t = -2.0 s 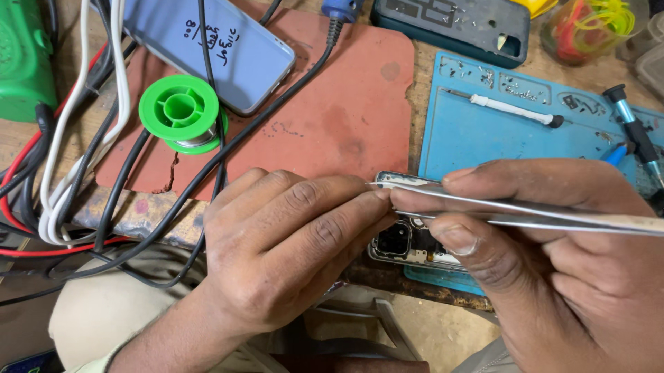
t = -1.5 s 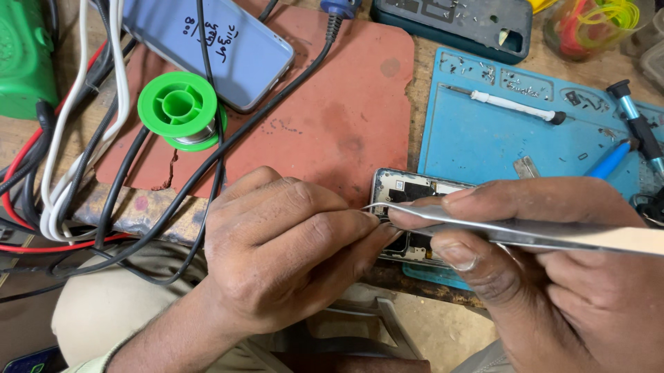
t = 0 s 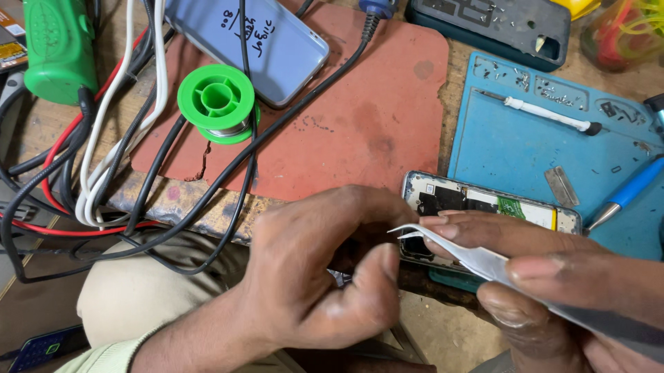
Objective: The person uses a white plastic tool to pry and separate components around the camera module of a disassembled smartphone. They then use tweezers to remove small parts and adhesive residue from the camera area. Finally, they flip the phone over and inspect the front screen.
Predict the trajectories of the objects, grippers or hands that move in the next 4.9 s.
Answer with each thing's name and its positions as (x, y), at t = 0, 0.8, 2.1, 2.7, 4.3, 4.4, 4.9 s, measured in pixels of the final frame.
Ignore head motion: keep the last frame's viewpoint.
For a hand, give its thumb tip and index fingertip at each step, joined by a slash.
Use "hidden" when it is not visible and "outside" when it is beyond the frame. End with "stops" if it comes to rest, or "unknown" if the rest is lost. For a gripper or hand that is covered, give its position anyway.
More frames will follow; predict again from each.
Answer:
curved metal tweezers: (524, 282) (524, 326) (491, 327) (492, 320) hidden (602, 10) (521, 195)
left hand: (378, 252)/(394, 224) (394, 279)/(416, 141) (398, 271)/(413, 115) (398, 270)/(413, 116) (399, 267)/(410, 119) (401, 268)/(411, 118) (404, 271)/(412, 119)
right hand: (488, 280)/(486, 237) (498, 335)/(493, 290) (438, 289)/(469, 276) (434, 289)/(463, 272) outside (533, 53)/(546, 22) (472, 206)/(473, 187)

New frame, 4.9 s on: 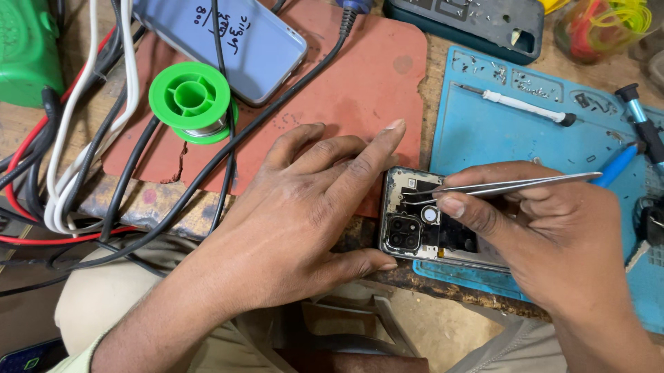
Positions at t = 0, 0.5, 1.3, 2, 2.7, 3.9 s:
curved metal tweezers: (503, 186) (515, 181) outside (501, 160) (579, 10) hidden
right hand: (456, 199)/(457, 180) (467, 188)/(472, 176) outside (448, 181)/(448, 166) (521, 41)/(519, 42) unknown

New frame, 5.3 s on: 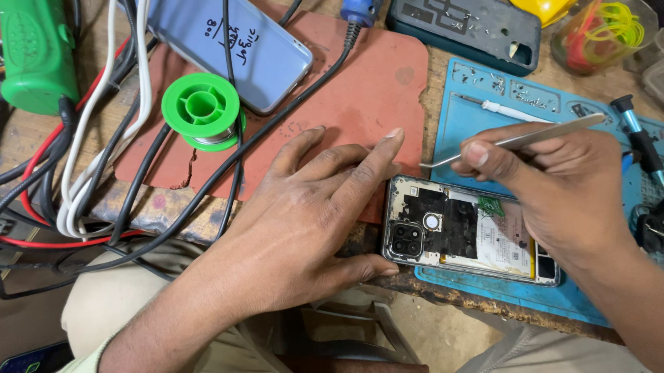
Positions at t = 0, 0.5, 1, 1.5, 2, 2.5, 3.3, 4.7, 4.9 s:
curved metal tweezers: (519, 141) (495, 157) (498, 158) (546, 97) (606, 19) (550, 232) (557, 226) (554, 232) (553, 229)
right hand: (478, 155)/(473, 151) (453, 174)/(453, 164) (462, 170)/(459, 163) (543, 4)/outside (531, 63)/(529, 55) (491, 238)/(494, 224) (488, 225)/(497, 217) (485, 223)/(494, 215) (482, 223)/(492, 215)

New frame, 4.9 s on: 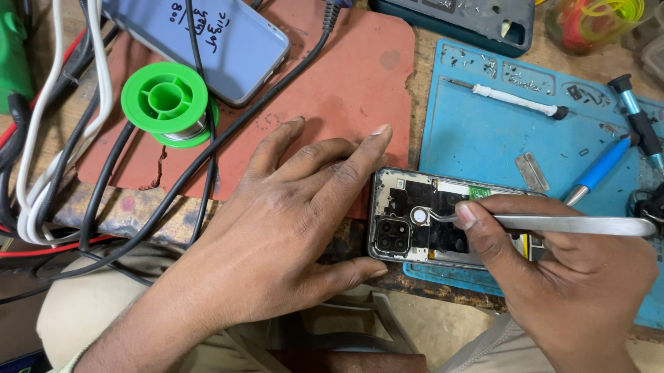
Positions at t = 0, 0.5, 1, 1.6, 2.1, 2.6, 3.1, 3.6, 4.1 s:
smartphone with back cover removed: (454, 223) (454, 223) (454, 223) (454, 223) (454, 223) (461, 232) (512, 225) (438, 90) (383, 84)
curved metal tweezers: (545, 223) (553, 217) outside (547, 7) (506, 156) (514, 152) stops
left hand: (380, 271)/(377, 120) (380, 272)/(375, 120) (377, 268)/(374, 117) (377, 267)/(375, 119) (374, 266)/(376, 120) (368, 284)/(372, 118) (383, 230)/(392, 116) (484, 167)/outside (429, 144)/(364, 21)
right hand: (475, 213)/(485, 204) (494, 203)/(499, 197) outside outside (487, 183)/(506, 148) (470, 291)/(480, 191) (532, 228)/(549, 196) (557, 132)/(546, 84) (439, 201)/(441, 170)

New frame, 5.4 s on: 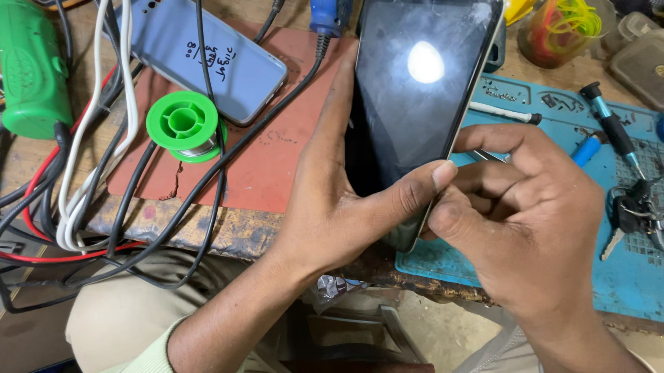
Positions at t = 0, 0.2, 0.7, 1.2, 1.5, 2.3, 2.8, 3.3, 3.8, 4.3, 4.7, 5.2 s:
smartphone with back cover removed: (417, 109) (453, 127) (423, 117) (436, 113) (432, 112) (422, 112) (448, 135) (458, 144) (442, 155) (425, 189) (423, 211) (439, 136)
left hand: (439, 175)/(361, 46) (454, 218)/(386, 62) (424, 219)/(352, 57) (456, 189)/(363, 53) (451, 191)/(362, 57) (443, 179)/(359, 53) (448, 222)/(392, 58) (435, 243)/(404, 71) (391, 249)/(411, 65) (369, 262)/(431, 94) (366, 274)/(448, 120) (393, 238)/(398, 73)
right hand: (435, 193)/(455, 150) (493, 146)/(530, 75) (445, 205)/(450, 127) (451, 201)/(464, 128) (445, 196)/(457, 126) (436, 213)/(453, 150) (498, 148)/(537, 67) (563, 136)/(567, 93) (572, 156)/(544, 135) (543, 182)/(520, 115) (532, 191)/(509, 134) (521, 182)/(502, 143)

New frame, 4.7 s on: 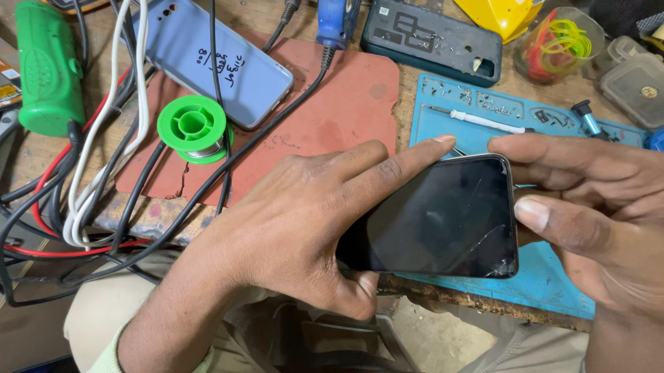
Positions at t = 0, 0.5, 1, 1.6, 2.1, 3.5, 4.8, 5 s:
smartphone with back cover removed: (420, 218) (437, 145) (360, 110) (361, 142) (403, 225) (414, 250) (335, 125) (339, 120)
left hand: (363, 278)/(446, 131) (391, 243)/(399, 85) (381, 167)/(337, 58) (342, 204)/(406, 132) (354, 280)/(443, 126) (371, 291)/(461, 160) (385, 162)/(288, 64) (396, 177)/(284, 61)
right hand: (525, 201)/(504, 147) (514, 192)/(497, 155) (401, 244)/(398, 196) (478, 205)/(462, 176) (531, 246)/(518, 176) (512, 231)/(506, 187) (400, 243)/(425, 199) (404, 250)/(427, 181)

